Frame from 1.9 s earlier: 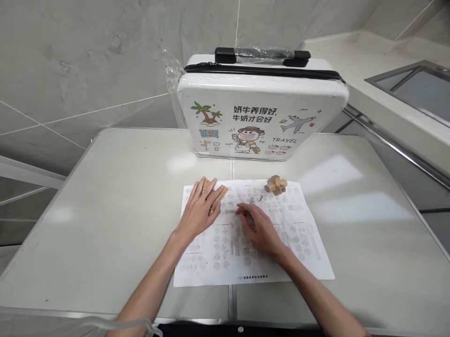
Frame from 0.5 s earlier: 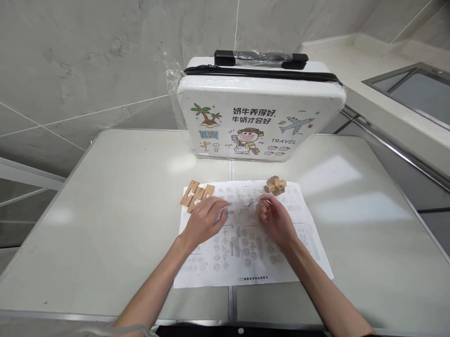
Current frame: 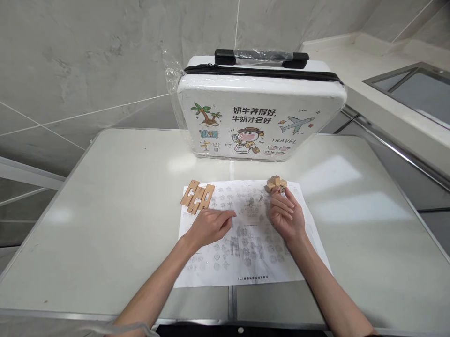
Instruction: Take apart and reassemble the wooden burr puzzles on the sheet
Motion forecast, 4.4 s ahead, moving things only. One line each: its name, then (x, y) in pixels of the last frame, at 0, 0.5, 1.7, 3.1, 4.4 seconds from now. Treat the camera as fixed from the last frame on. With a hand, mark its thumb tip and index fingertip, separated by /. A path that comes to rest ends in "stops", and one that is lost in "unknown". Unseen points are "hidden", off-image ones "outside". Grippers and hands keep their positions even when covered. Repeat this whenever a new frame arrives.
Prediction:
chunky light wooden burr puzzle: (276, 184) (257, 203) (237, 216) (238, 216) (235, 206)
left hand: (229, 217)/(236, 218) (238, 219)/(237, 205) (248, 234)/(235, 207) (248, 236)/(239, 205) (239, 220)/(225, 201)
right hand: (285, 188)/(282, 190) (258, 210)/(268, 232) (240, 220)/(234, 214) (242, 218)/(239, 209) (252, 209)/(249, 207)

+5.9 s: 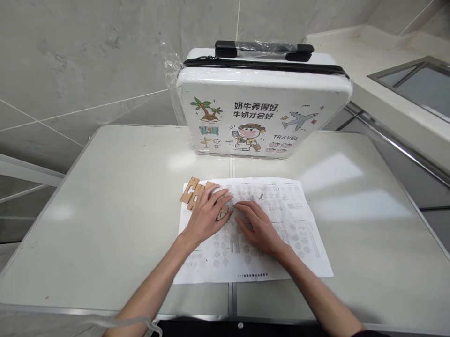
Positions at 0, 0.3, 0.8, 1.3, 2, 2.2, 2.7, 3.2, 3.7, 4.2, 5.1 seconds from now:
flat slotted wooden cross puzzle: (196, 193) (196, 193) (196, 193) (196, 193) (196, 193) (196, 193) (196, 193) (196, 193) (192, 195) (194, 195) (186, 197)
chunky light wooden burr puzzle: (222, 209) (219, 205) (214, 199) stops
left hand: (230, 211)/(237, 198) (227, 209)/(235, 205) (236, 229)/(239, 236) (234, 228)/(238, 236) (234, 231)/(238, 239) (234, 236)/(239, 243) (233, 233)/(238, 239) (234, 236)/(237, 243) (198, 212)/(198, 184) (201, 212)/(207, 181) (193, 211)/(192, 181)
right hand: (238, 218)/(231, 207) (239, 217)/(232, 210) (240, 215)/(235, 216) stops

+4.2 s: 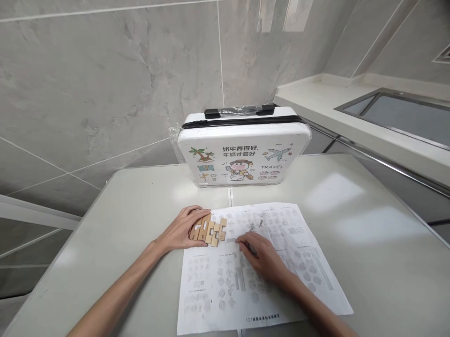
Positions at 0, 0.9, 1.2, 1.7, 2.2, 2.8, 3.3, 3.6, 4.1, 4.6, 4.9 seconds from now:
flat slotted wooden cross puzzle: (199, 227) (192, 230) (192, 232) (203, 238) (251, 243) (251, 239) (249, 247) stops
left hand: (207, 245)/(211, 212) (200, 244)/(198, 214) (199, 245)/(197, 216) (213, 258)/(209, 218) (261, 272)/(257, 222) (258, 262)/(246, 217) (245, 241)/(240, 218) (244, 231)/(245, 234) (245, 246)/(243, 251) (248, 250)/(243, 260) (247, 250)/(241, 260)
right hand: (243, 244)/(237, 246) (242, 245)/(237, 247) (242, 245)/(237, 247) (237, 255)/(228, 244) (259, 224)/(241, 231) (257, 222)/(239, 230) (248, 235)/(238, 245) (250, 234)/(236, 242) (253, 226)/(237, 230) (259, 229)/(241, 225) (258, 233)/(242, 225)

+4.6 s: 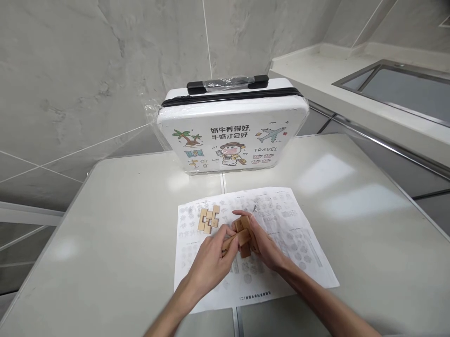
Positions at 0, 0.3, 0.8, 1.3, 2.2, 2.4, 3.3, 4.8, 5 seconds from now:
flat slotted wooden cross puzzle: (242, 237) (241, 236) (242, 237) (244, 236) (239, 228) (239, 230) (235, 229) (235, 224) (245, 225)
left hand: (239, 237)/(234, 247) (238, 238)/(233, 247) (239, 239)/(234, 249) (243, 235)/(238, 242) (223, 228)/(222, 239) (220, 229)/(218, 241) (226, 225)/(224, 236) (232, 226)/(240, 228) (242, 225)/(249, 231)
right hand: (250, 216)/(233, 212) (249, 220)/(234, 213) (248, 219)/(234, 214) (253, 215)/(236, 210) (246, 228)/(232, 219) (244, 231)/(233, 226) (239, 229)/(244, 240) (265, 201)/(257, 204) (269, 198)/(269, 215)

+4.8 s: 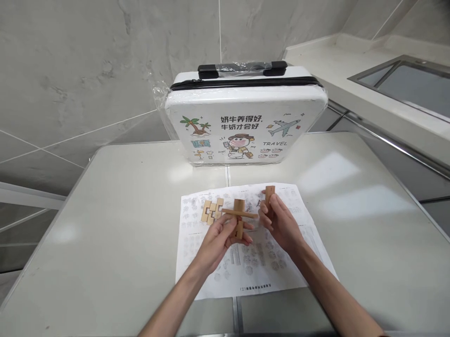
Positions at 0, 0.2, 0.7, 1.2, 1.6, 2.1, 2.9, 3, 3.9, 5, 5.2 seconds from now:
flat slotted wooden cross puzzle: (239, 216) (249, 218) (242, 212) (241, 213) (241, 214) (241, 214) (242, 217) (242, 217) (242, 216) (282, 189) (282, 189)
left hand: (237, 218)/(244, 221) (247, 217)/(252, 224) (239, 215)/(246, 220) (241, 217)/(247, 219) (241, 218)/(248, 220) (239, 218)/(249, 218) (245, 225)/(251, 237) (245, 225)/(251, 239) (242, 227)/(249, 241) (239, 222)/(242, 236) (242, 224)/(242, 237)
right hand: (271, 195)/(262, 197) (276, 192)/(274, 209) (263, 205)/(255, 206) (259, 208)/(248, 208) (257, 208)/(247, 208) (255, 209)/(247, 207) (250, 214)/(247, 216) (250, 214)/(247, 217) (251, 217)/(248, 224) (282, 191)/(283, 198) (283, 191)/(282, 195)

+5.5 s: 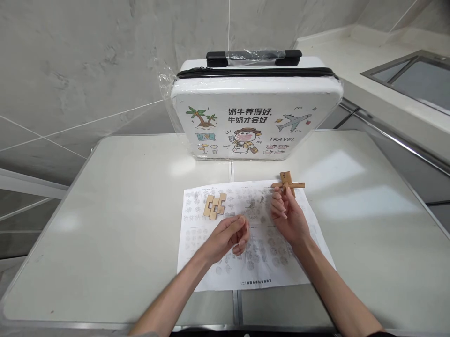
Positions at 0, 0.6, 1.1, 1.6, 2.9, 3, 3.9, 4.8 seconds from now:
chunky light wooden burr puzzle: (214, 206) (215, 206) (221, 207) (237, 216) (231, 219) (232, 220) (224, 211) (229, 216)
left hand: (246, 217)/(245, 235) (224, 229)/(221, 195) (233, 223)/(227, 199) (248, 234)/(241, 203) (242, 237)/(235, 205) (242, 238)/(236, 206) (233, 225)/(223, 199) (235, 233)/(227, 202)
right hand: (286, 187)/(278, 190) (254, 205)/(254, 210) (250, 207)/(249, 213) (248, 213)/(248, 216) (244, 224)/(241, 221) (243, 226)/(241, 222) (237, 225)/(239, 214) (247, 237)/(238, 211)

